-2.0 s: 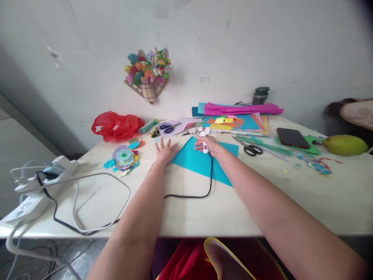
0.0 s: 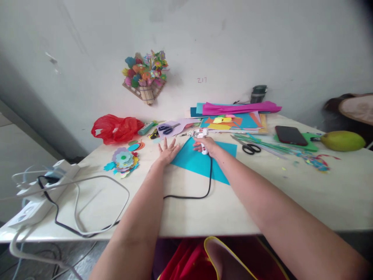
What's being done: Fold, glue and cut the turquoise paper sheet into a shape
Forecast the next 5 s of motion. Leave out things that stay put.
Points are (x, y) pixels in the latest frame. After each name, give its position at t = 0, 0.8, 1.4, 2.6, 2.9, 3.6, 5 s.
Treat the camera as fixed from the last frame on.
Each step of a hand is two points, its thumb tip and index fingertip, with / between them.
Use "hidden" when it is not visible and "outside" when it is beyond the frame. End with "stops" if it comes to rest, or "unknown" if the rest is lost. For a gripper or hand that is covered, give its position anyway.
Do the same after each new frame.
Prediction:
white hot glue gun: (202, 138) (203, 137) (204, 138) (200, 137) (195, 138) (199, 137) (201, 137)
left hand: (178, 148)/(180, 143) (188, 151)/(186, 146) (179, 147)/(178, 135) (178, 148)/(175, 140) (181, 149)/(177, 142) (181, 152)/(177, 144) (188, 149)/(186, 143)

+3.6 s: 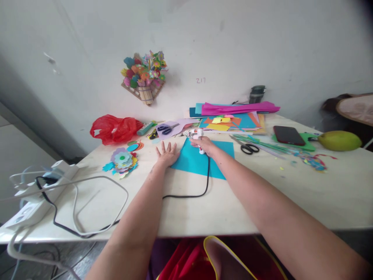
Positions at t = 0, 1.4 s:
left hand: (180, 152)/(176, 144) (187, 149)/(185, 144)

